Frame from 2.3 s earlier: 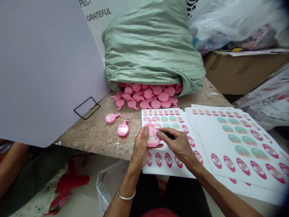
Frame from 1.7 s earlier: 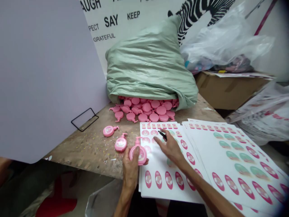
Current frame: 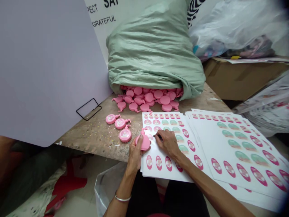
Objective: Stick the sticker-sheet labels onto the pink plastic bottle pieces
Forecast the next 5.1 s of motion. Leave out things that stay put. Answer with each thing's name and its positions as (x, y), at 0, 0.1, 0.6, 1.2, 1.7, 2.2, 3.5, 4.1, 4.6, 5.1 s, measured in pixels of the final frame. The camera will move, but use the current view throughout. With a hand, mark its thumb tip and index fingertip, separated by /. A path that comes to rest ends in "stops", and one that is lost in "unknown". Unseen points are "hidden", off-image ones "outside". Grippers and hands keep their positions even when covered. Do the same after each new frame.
pink plastic bottle piece: (143, 142) (143, 142) (144, 146) (147, 144) (149, 143) (148, 142) (147, 145) (145, 140) (126, 132) (124, 131)
black tweezers: (158, 137) (159, 136) (156, 130) (164, 136) (164, 142) (163, 140) (160, 132) (168, 132) (172, 108) (171, 114)
round pink sticker: hidden hidden (148, 136) (150, 136) (150, 142) (149, 142) (147, 144) (146, 139) (127, 132) (124, 131)
left hand: (143, 136)/(144, 135) (142, 136)/(144, 135) (145, 140)/(146, 140) (139, 135)/(149, 135) (140, 135)/(150, 136) (140, 134)/(149, 135) (137, 138)/(142, 136) (141, 134)/(146, 135) (128, 128)/(125, 127) (135, 131)/(135, 129)
right hand: (157, 135)/(157, 138) (156, 135)/(157, 138) (152, 134)/(157, 135) (156, 135)/(155, 134) (156, 141)/(154, 139) (155, 141)/(154, 137) (152, 133)/(155, 127) (163, 132)/(163, 133) (166, 108)/(172, 108) (162, 112)/(169, 111)

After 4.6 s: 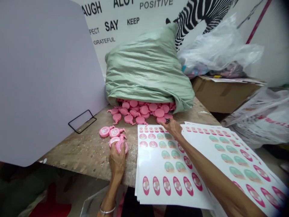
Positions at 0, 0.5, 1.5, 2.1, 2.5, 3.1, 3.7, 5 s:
pink plastic bottle piece: (121, 146) (117, 148) (120, 153) stops
pink plastic bottle piece: (161, 121) (160, 125) (142, 156) (148, 150) stops
black tweezers: (167, 121) (166, 127) (164, 141) (163, 144) (163, 142) (163, 150) stops
round pink sticker: (121, 146) (117, 147) (120, 152) stops
round pink sticker: (153, 144) (153, 144) (153, 144) (153, 144) (154, 144) (149, 150) stops
left hand: (123, 142)/(120, 142) (129, 147)/(130, 144) (144, 149)/(142, 146) (150, 144)/(148, 142) (150, 145)/(148, 142) (139, 141)/(148, 142) stops
right hand: (161, 121)/(167, 121) (158, 125)/(164, 124) (163, 140)/(163, 141) (160, 142)/(162, 144) (156, 140)/(162, 142) (154, 148)/(152, 147) stops

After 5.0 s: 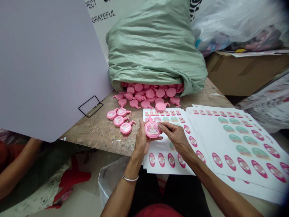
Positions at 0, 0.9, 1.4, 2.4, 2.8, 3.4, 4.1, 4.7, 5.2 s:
pink plastic bottle piece: (152, 129) (151, 129) (143, 128) (131, 127) stops
pink plastic bottle piece: (161, 107) (161, 107) (161, 107) (144, 132) (145, 132) (146, 132) (152, 140) (152, 137) (154, 139)
black tweezers: (167, 128) (166, 127) (162, 117) (166, 119) (157, 124) (158, 125) (156, 121) (170, 127) (170, 135)
round pink sticker: (152, 128) (151, 128) (143, 128) (131, 126) stops
round pink sticker: (150, 126) (150, 126) (150, 126) (150, 126) hidden hidden (149, 126) (155, 128) (155, 138)
left hand: (143, 120)/(152, 121) (154, 124)/(154, 123) unknown
right hand: (158, 126)/(157, 125) (157, 126)/(157, 124) (152, 122)/(159, 112) (162, 121)/(161, 122) (156, 123)/(157, 125) (156, 125)/(157, 126) (153, 125)/(156, 124) (162, 125)/(160, 125) (161, 136)/(159, 132)

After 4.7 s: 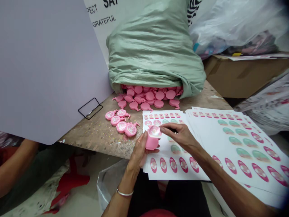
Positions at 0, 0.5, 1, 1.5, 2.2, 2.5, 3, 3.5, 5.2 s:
black tweezers: (170, 130) (169, 138) (168, 137) (169, 137) (167, 137) (167, 136) (168, 137) (167, 137) (160, 129)
round pink sticker: (154, 131) (155, 141) (154, 141) stops
left hand: (148, 132)/(153, 132) (146, 131)/(158, 133) (145, 130)/(156, 131) (145, 129)/(156, 129) (153, 134)/(158, 134) (143, 128)/(158, 132) (145, 128)/(158, 132) (142, 129)/(159, 132) (149, 135)/(146, 130)
right hand: (161, 128)/(160, 128) (161, 139)/(159, 135) (160, 138)/(158, 134) (160, 138)/(158, 134) (159, 138)/(157, 134) (159, 137)/(157, 134) (159, 137)/(158, 134) (158, 138)/(157, 134) (149, 138)/(158, 120)

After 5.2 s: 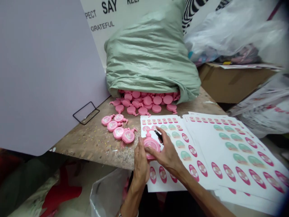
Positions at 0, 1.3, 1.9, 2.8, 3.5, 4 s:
pink plastic bottle piece: (152, 148) (126, 138) stops
pink plastic bottle piece: (172, 108) (159, 164) (151, 139) (153, 135) stops
black tweezers: (159, 136) (181, 143) (172, 127) (166, 130) (172, 131) (171, 136)
round pink sticker: (152, 146) (126, 137) stops
round pink sticker: (157, 130) (157, 130) (157, 130) (160, 129) (158, 132) (155, 137)
left hand: (148, 143)/(145, 137) (167, 160)/(167, 158) (159, 137)/(156, 135) (158, 129)/(157, 129) (146, 125)/(157, 127) (144, 127)/(156, 128)
right hand: (148, 146)/(157, 127) (179, 147)/(175, 142) (170, 126)/(172, 131) (164, 130)/(166, 132) (164, 130)/(161, 129) (161, 135)/(160, 132)

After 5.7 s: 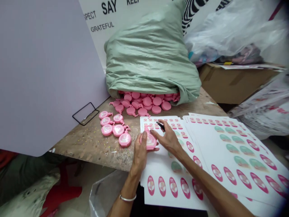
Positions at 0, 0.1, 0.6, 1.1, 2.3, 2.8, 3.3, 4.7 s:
pink plastic bottle piece: (149, 141) (141, 142) (126, 133) (126, 136) stops
pink plastic bottle piece: (142, 112) (142, 112) (143, 114) (140, 141) (142, 138) (146, 144) stops
black tweezers: (161, 126) (161, 121) (153, 113) (158, 129) (161, 125) (164, 139) stops
round pink sticker: (149, 140) (142, 141) (126, 132) (126, 135) stops
round pink sticker: (149, 132) (149, 132) (149, 132) (149, 132) (148, 122) (148, 145) stops
left hand: (145, 133)/(146, 134) (141, 133)/(141, 136) (133, 128)/(129, 120) (144, 135)/(143, 134) (144, 133)/(142, 131) (137, 132)/(148, 133) (137, 132)/(150, 133) (148, 135)/(151, 134)
right hand: (152, 130)/(158, 120) (153, 122)/(157, 118) (149, 117)/(151, 118) (156, 127)/(157, 129) (153, 120)/(157, 125) (155, 139)/(152, 137) (155, 140)/(152, 137) (155, 139)/(154, 134)

